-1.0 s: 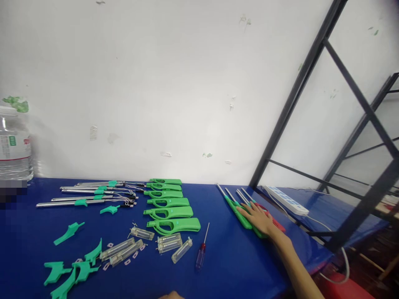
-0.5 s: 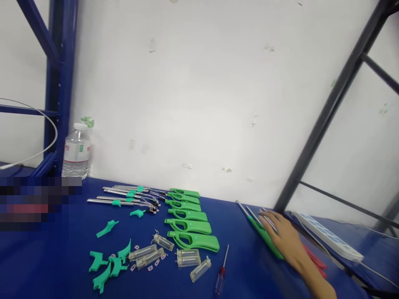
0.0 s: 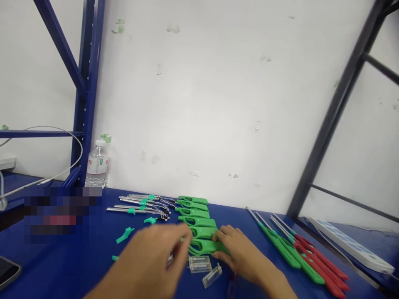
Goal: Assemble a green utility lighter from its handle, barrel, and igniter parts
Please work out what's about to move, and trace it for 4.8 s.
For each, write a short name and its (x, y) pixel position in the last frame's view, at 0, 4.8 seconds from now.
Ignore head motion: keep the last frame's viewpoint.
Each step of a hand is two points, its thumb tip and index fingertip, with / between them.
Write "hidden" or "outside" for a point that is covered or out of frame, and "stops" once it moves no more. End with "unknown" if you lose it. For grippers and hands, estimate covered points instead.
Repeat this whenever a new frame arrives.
green handle shell, open inner half: (208, 248) outside
green handle cover half: (208, 246) (251, 253)
metal barrel with teal collar and igniter wires: (135, 211) outside
left hand: (184, 240)/(183, 253) outside/(153, 297)
right hand: (216, 253)/(214, 243) outside

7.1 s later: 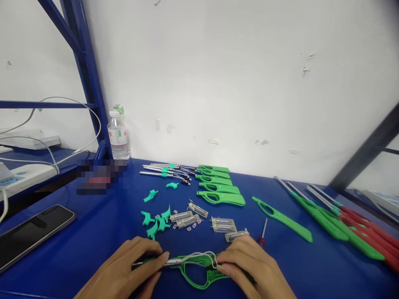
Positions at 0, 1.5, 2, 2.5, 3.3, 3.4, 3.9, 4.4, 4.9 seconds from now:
teal plastic trigger: (162, 223) (162, 223) (162, 223) (162, 223) (162, 223) (162, 223) (162, 223) (165, 220) (199, 275)
right hand: (218, 264)/(212, 267) (219, 267)/(210, 268) (217, 267)/(210, 269) (217, 265)/(212, 270) (218, 277)/(211, 271) (217, 278)/(212, 271) (216, 277)/(210, 272) (217, 273)/(212, 273) (219, 271)/(215, 273)

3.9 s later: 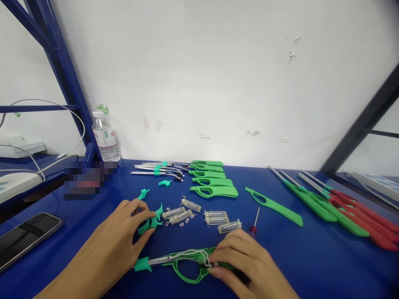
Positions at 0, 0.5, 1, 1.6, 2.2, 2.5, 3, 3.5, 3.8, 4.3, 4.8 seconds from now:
green handle shell, open inner half: (204, 263) (204, 264) (207, 263) (209, 263) (211, 262) (211, 262) (211, 260) (211, 257) stops
teal plastic trigger: (154, 223) (155, 219) (189, 269) (198, 267) (199, 269) (200, 267) (199, 264) (200, 257) (200, 258) (200, 258) (201, 262)
left hand: (153, 222)/(157, 217) (162, 218)/(162, 215) (178, 254)/(194, 257) (185, 262)/(190, 266) (185, 263)/(188, 271) (186, 260)/(187, 269) (184, 255)/(193, 259) (180, 253)/(194, 256) (173, 256)/(196, 249) (179, 251)/(196, 252) (175, 256)/(198, 250)
right hand: (209, 269)/(203, 265) (209, 265)/(205, 265) (211, 263)/(207, 265) (210, 265)/(208, 271) (210, 266)/(213, 270) (211, 266)/(215, 270) (213, 264)/(210, 263) (215, 256)/(211, 260) (215, 257)/(211, 261) (216, 255)/(211, 258) (218, 255)/(211, 259)

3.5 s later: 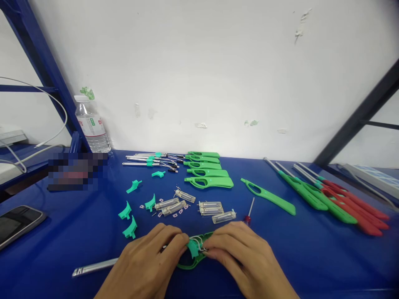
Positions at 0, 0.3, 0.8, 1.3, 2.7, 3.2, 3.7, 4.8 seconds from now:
metal barrel with teal collar and igniter wires: (135, 257) (135, 257) (135, 256) (136, 256) (140, 253) (141, 252) stops
left hand: (172, 244)/(186, 247) (165, 247)/(189, 240) (170, 242)/(188, 243) (167, 247)/(191, 240) (174, 239)/(195, 238) (176, 239)/(195, 238) (174, 241)/(196, 238) (168, 237)/(194, 237)
right hand: (208, 247)/(204, 251) (207, 249)/(204, 251) (208, 246)/(204, 249) (210, 247)/(204, 250) (212, 246)/(202, 249) stops

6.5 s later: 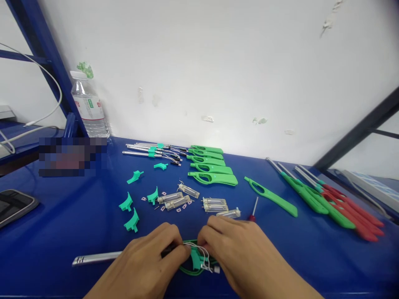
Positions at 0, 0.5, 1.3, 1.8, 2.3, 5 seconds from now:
left hand: (172, 250)/(185, 260) (170, 250)/(183, 261) (162, 248)/(194, 248) (167, 245)/(198, 239) (174, 247)/(199, 244) (187, 260)/(194, 253)
right hand: (213, 243)/(202, 251) (220, 230)/(204, 244) (217, 256)/(212, 259) (217, 254)/(209, 255) (215, 254)/(212, 257) unknown

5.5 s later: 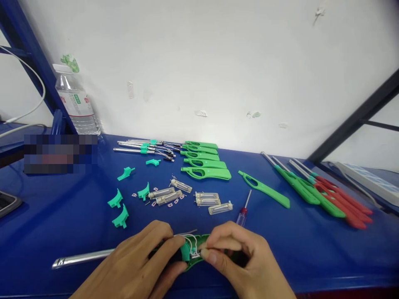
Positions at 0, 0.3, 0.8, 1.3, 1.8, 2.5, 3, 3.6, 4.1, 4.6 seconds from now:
left hand: (177, 259)/(185, 249) (177, 256)/(185, 249) (173, 255)/(187, 246) (188, 256)/(195, 238) (179, 260)/(189, 229) (152, 248)/(170, 237) (143, 244)/(161, 239) (150, 248)/(167, 233) (146, 253)/(173, 241) (149, 247)/(176, 236)
right hand: (195, 253)/(204, 252) (198, 251)/(201, 248) (205, 250)/(201, 255) (207, 253)/(198, 257) (202, 249)/(199, 255) (202, 249)/(198, 254) (203, 248)/(198, 254) (202, 250)/(199, 256) (204, 245)/(199, 247) (197, 229)/(186, 229)

